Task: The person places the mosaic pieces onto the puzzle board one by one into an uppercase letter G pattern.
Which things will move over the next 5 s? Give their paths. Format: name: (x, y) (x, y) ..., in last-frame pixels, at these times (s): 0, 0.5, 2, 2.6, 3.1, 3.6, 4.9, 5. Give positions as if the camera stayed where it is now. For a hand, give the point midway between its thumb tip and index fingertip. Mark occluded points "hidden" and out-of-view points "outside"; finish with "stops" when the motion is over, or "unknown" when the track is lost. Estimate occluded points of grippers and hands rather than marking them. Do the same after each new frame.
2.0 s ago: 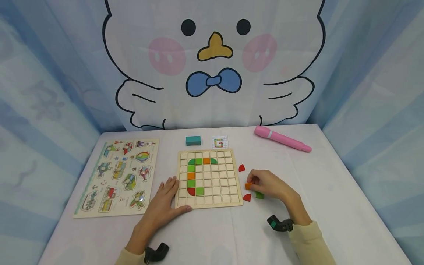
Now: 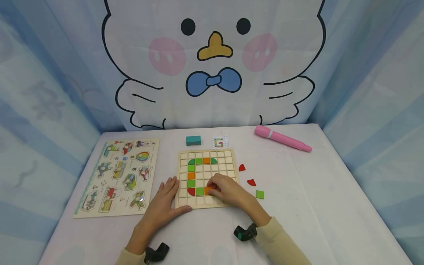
red quarter-circle tile: (242, 168) (242, 168) (242, 167) (244, 168) (240, 165) (227, 176) (216, 190) (216, 190)
right hand: (209, 189) (209, 188) (238, 167) (241, 169) (238, 166) (227, 174) (216, 189) (215, 188)

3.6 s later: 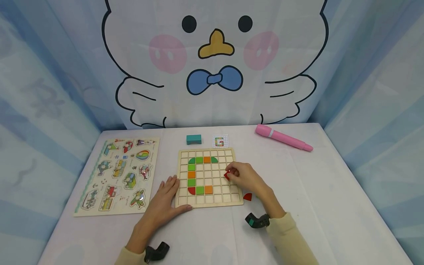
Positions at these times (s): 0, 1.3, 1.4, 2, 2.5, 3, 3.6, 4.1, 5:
red quarter-circle tile: (227, 175) (217, 189) stops
green square tile: (261, 194) (261, 194) (261, 194) (261, 194) hidden hidden hidden (260, 193) (247, 184)
right hand: (228, 173) (216, 188) (215, 188) (211, 189) (217, 184) (233, 180) (253, 188) (258, 193) (248, 185)

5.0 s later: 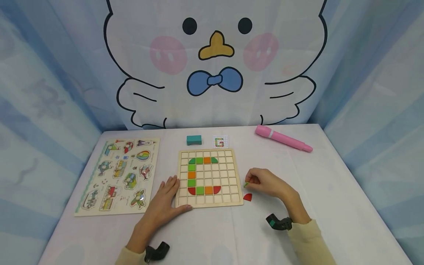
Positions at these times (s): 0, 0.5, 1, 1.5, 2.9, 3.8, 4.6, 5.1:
green square tile: (246, 185) (228, 181) (218, 179) stops
red quarter-circle tile: (252, 181) (252, 181) (252, 181) (252, 181) (252, 181) (252, 181) (252, 175) (239, 172)
right hand: (248, 185) (229, 180) (219, 178) (216, 179) (229, 174) (250, 180) (249, 178) (236, 173)

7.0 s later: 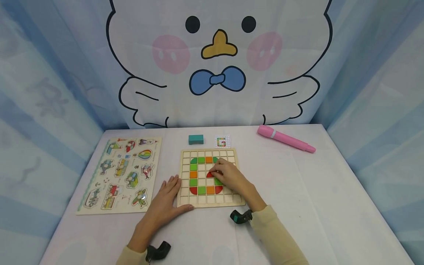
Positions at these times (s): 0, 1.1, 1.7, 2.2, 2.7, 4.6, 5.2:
red quarter-circle tile: (250, 197) (250, 197) (250, 197) (249, 197) (250, 193) (218, 173) (218, 174)
right hand: (212, 172) (225, 172) (237, 182) (244, 193) (247, 195) (218, 172) (217, 173)

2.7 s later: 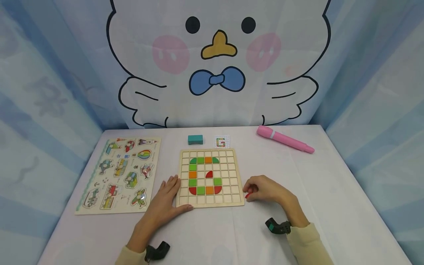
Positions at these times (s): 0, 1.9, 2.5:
red quarter-circle tile: (249, 193) (218, 173) (217, 174)
right hand: (247, 195) (217, 172) (216, 173)

